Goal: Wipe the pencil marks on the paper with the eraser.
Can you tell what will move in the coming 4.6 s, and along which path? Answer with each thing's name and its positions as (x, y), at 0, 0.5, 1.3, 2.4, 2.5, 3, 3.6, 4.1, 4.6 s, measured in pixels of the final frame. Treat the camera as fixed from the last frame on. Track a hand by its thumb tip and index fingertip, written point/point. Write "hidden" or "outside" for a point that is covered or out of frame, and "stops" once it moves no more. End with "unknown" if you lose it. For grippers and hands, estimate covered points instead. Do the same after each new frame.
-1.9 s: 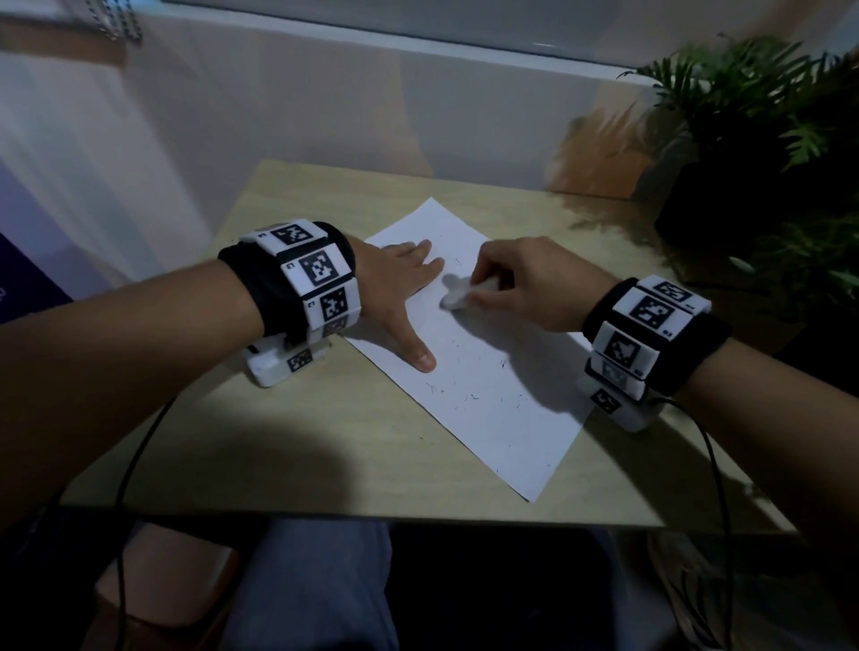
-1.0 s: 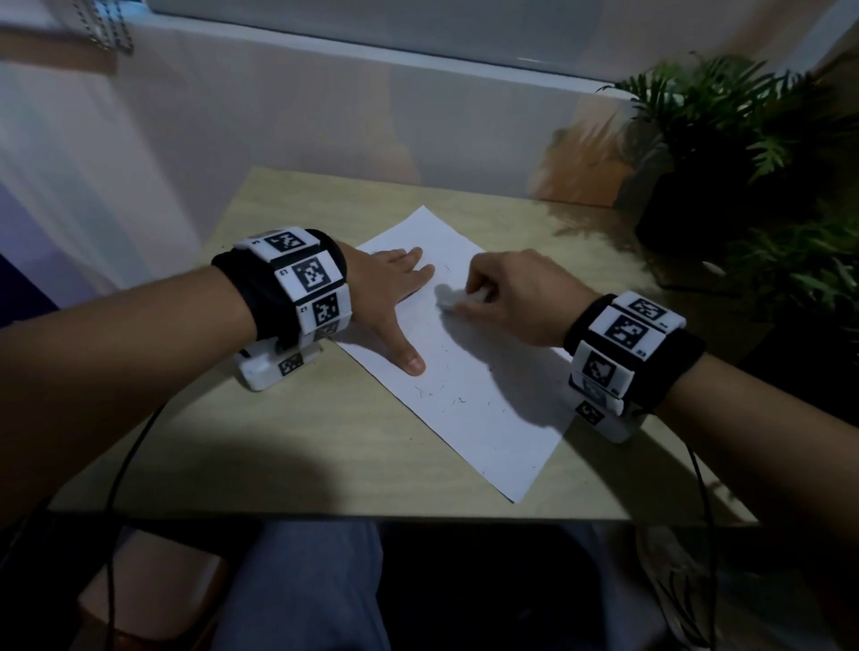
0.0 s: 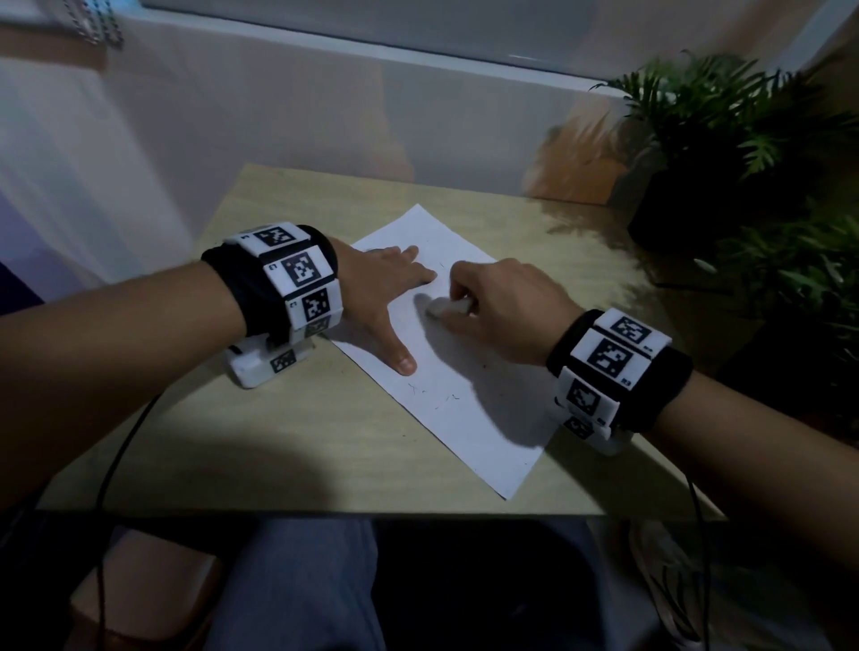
white eraser: (450, 306) (426, 326) (439, 302) (451, 296) (432, 317) (466, 282) (446, 301) (447, 292) (479, 283)
right hand: (437, 302)/(465, 303) (415, 331)/(444, 322) (431, 302)/(456, 300) (435, 293)/(471, 297) (421, 316)/(455, 314) (447, 280)/(481, 286) (438, 297)/(465, 303) (451, 285)/(467, 283) (463, 280)/(493, 284)

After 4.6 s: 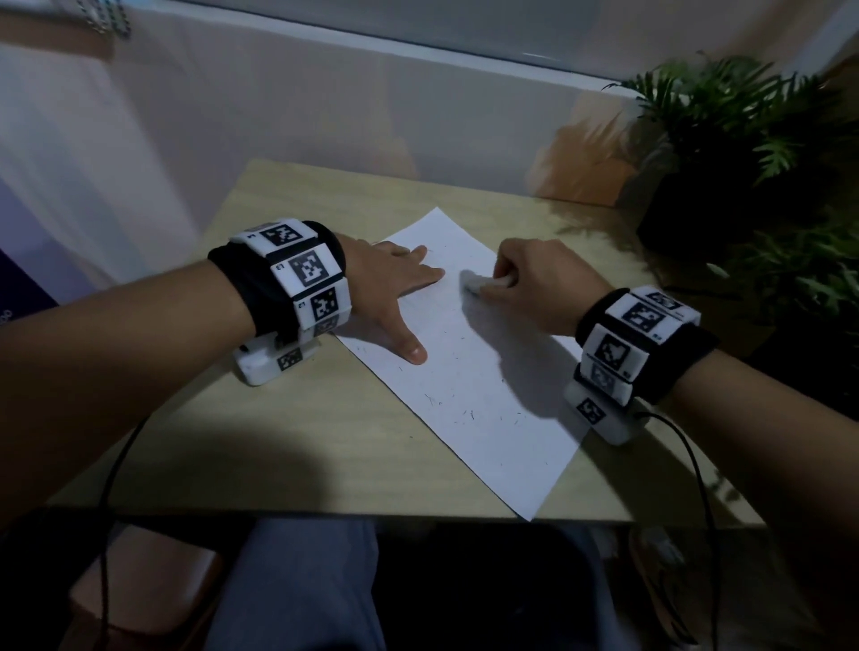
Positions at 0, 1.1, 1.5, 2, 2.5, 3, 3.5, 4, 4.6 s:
white eraser: (487, 283) (494, 286) (468, 293) (492, 273) (489, 279) (475, 292) (451, 314) (453, 313) (428, 313)
left hand: (425, 357)/(435, 262) (425, 356)/(436, 262) (423, 358)/(435, 263) (423, 358)/(435, 263) (428, 358)/(435, 262) (422, 357)/(436, 263) (416, 370)/(433, 263) (419, 375)/(434, 265) (421, 375)/(449, 285)
right hand: (471, 280)/(501, 284) (480, 282)/(514, 290) (463, 289)/(492, 296) (477, 267)/(512, 278) (477, 272)/(499, 279) (465, 292)/(479, 300) (440, 311)/(455, 316) (439, 312)/(467, 324) (421, 316)/(428, 316)

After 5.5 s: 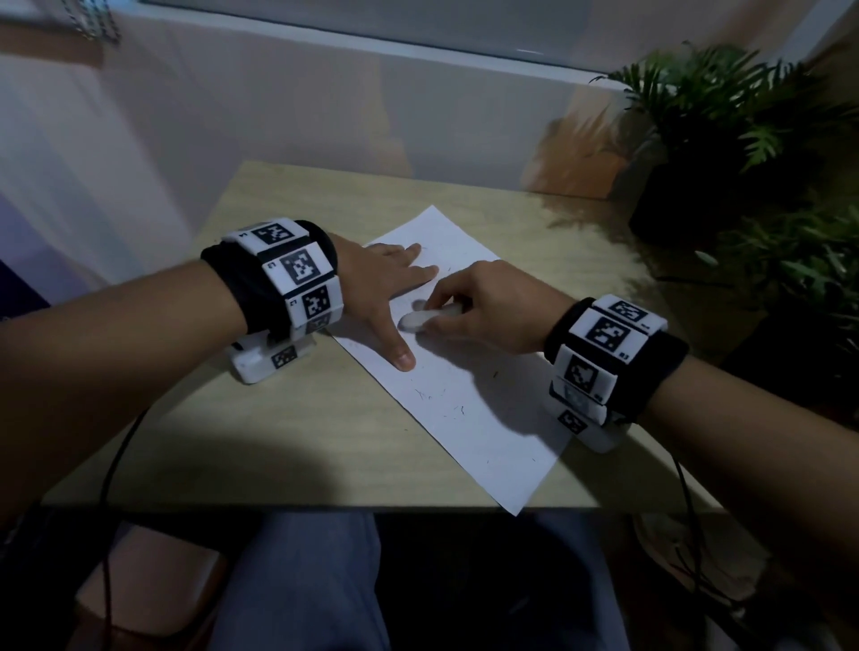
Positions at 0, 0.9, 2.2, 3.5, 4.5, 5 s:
white eraser: (425, 317) (419, 320) (456, 280) (471, 266) (453, 275) (474, 270)
left hand: (416, 365)/(434, 264) (416, 366)/(440, 273) (416, 356)/(410, 248) stops
right hand: (419, 318)/(433, 315) (414, 323)/(430, 319) (445, 279)/(472, 284) (456, 264)/(486, 276) (441, 272)/(472, 279) (465, 270)/(491, 275)

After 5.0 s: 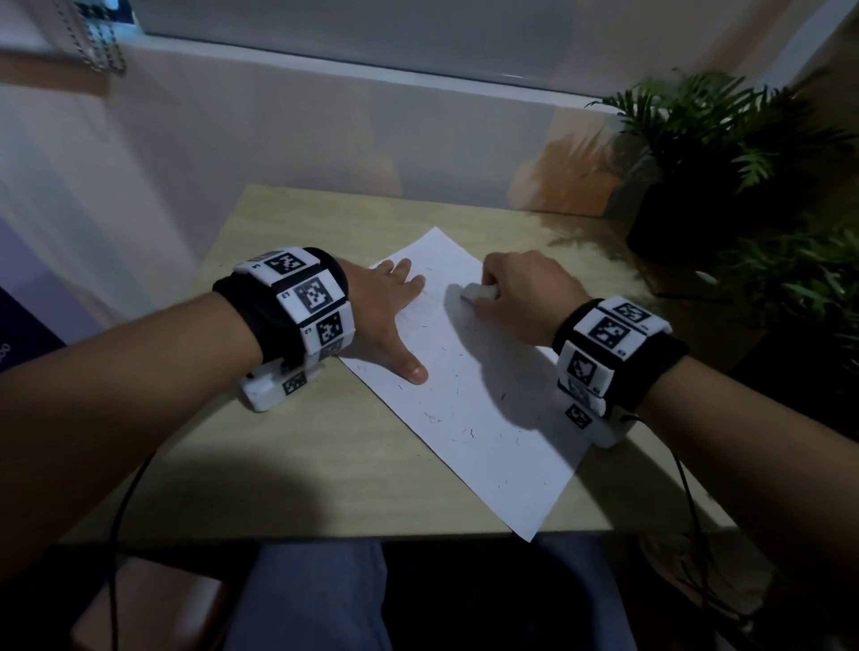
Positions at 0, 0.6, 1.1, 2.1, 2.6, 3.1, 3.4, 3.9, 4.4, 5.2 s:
white eraser: (479, 291) (455, 309) (441, 322) (432, 333) (445, 330) (444, 324) (451, 311) (418, 334) (428, 306) (434, 321)
left hand: (428, 377)/(418, 271) (430, 376)/(418, 271) (429, 376)/(419, 271) (413, 385)/(418, 272) (422, 382)/(415, 270) (422, 380)/(400, 264) stops
right hand: (470, 291)/(496, 296) (440, 307)/(474, 310) (426, 314)/(468, 325) (417, 333)/(446, 331) (435, 329)/(455, 324) (436, 323)/(462, 329) (440, 309)/(471, 315) (404, 340)/(434, 343) (415, 303)/(452, 309) (424, 317)/(461, 326)

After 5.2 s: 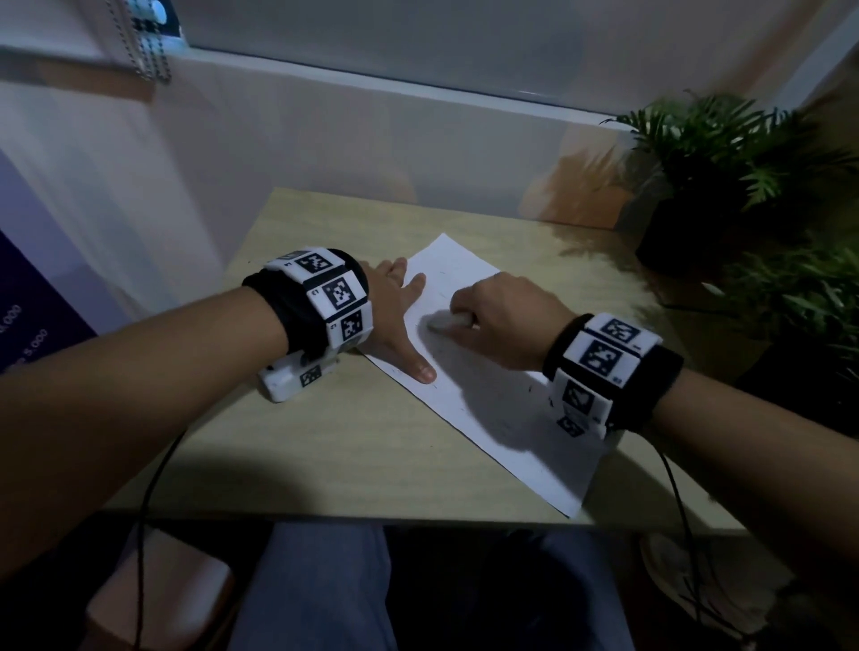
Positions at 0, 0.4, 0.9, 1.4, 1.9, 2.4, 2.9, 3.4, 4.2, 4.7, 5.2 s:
white eraser: (450, 321) (437, 336) (454, 298) (427, 313) (451, 313) (480, 297) (472, 310) (488, 291) (454, 307) (461, 291) (460, 291)
white paper sheet: (502, 369) (501, 368) (493, 365) (498, 365) (497, 364) (499, 362) (488, 385) stops
left hand: (436, 376)/(418, 268) (435, 377)/(419, 268) (418, 361)/(412, 265) (424, 359)/(403, 263) (425, 363)/(427, 271) (434, 359)/(428, 271) (432, 363)/(430, 281) stops
right hand: (440, 317)/(475, 327) (427, 337)/(456, 344) (441, 299)/(462, 295) (416, 312)/(445, 316) (437, 314)/(474, 321) (463, 296)/(502, 309) (472, 307)/(495, 302) (479, 289)/(508, 292) (444, 306)/(476, 308) (452, 291)/(477, 293) (447, 291)/(483, 294)

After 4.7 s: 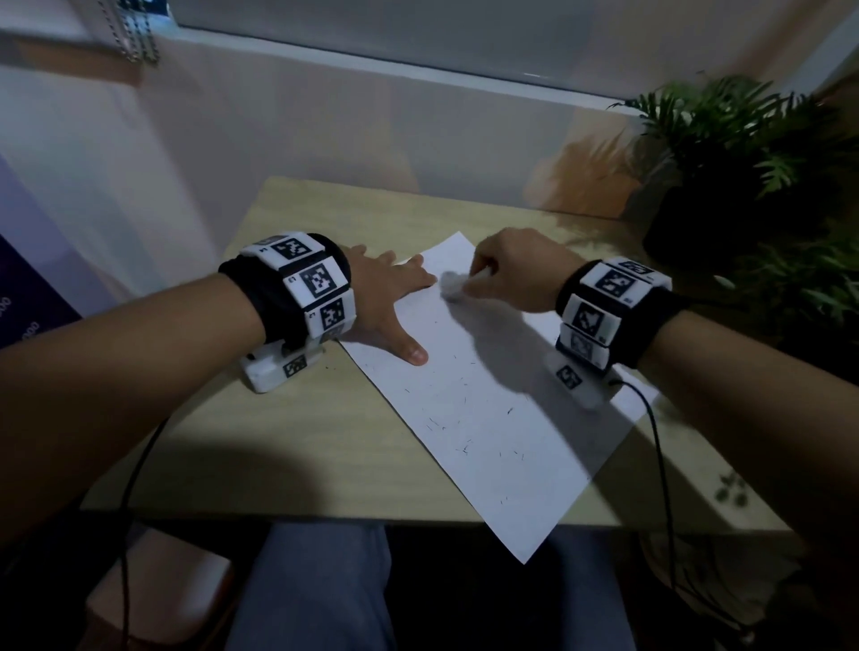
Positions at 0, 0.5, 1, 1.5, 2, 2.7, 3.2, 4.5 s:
white eraser: (462, 283) (461, 284) (460, 304) (467, 290) (446, 310) (429, 331) (477, 301) (430, 301)
white paper sheet: (490, 380) (490, 380) (490, 380) (500, 402) (501, 403) (512, 380) (511, 379) (515, 373)
left hand: (434, 360)/(433, 274) (435, 360)/(433, 274) (430, 359)/(431, 272) (427, 350)/(433, 279) (421, 363)/(433, 275) (417, 364)/(425, 271) (417, 365)/(425, 273) (423, 361)/(422, 248)
right hand: (452, 284)/(479, 286) (448, 284)/(484, 287) (457, 305)/(483, 302) (466, 287)/(485, 279) (430, 305)/(473, 312) (441, 323)/(452, 327) (472, 296)/(496, 307) (432, 296)/(443, 297)

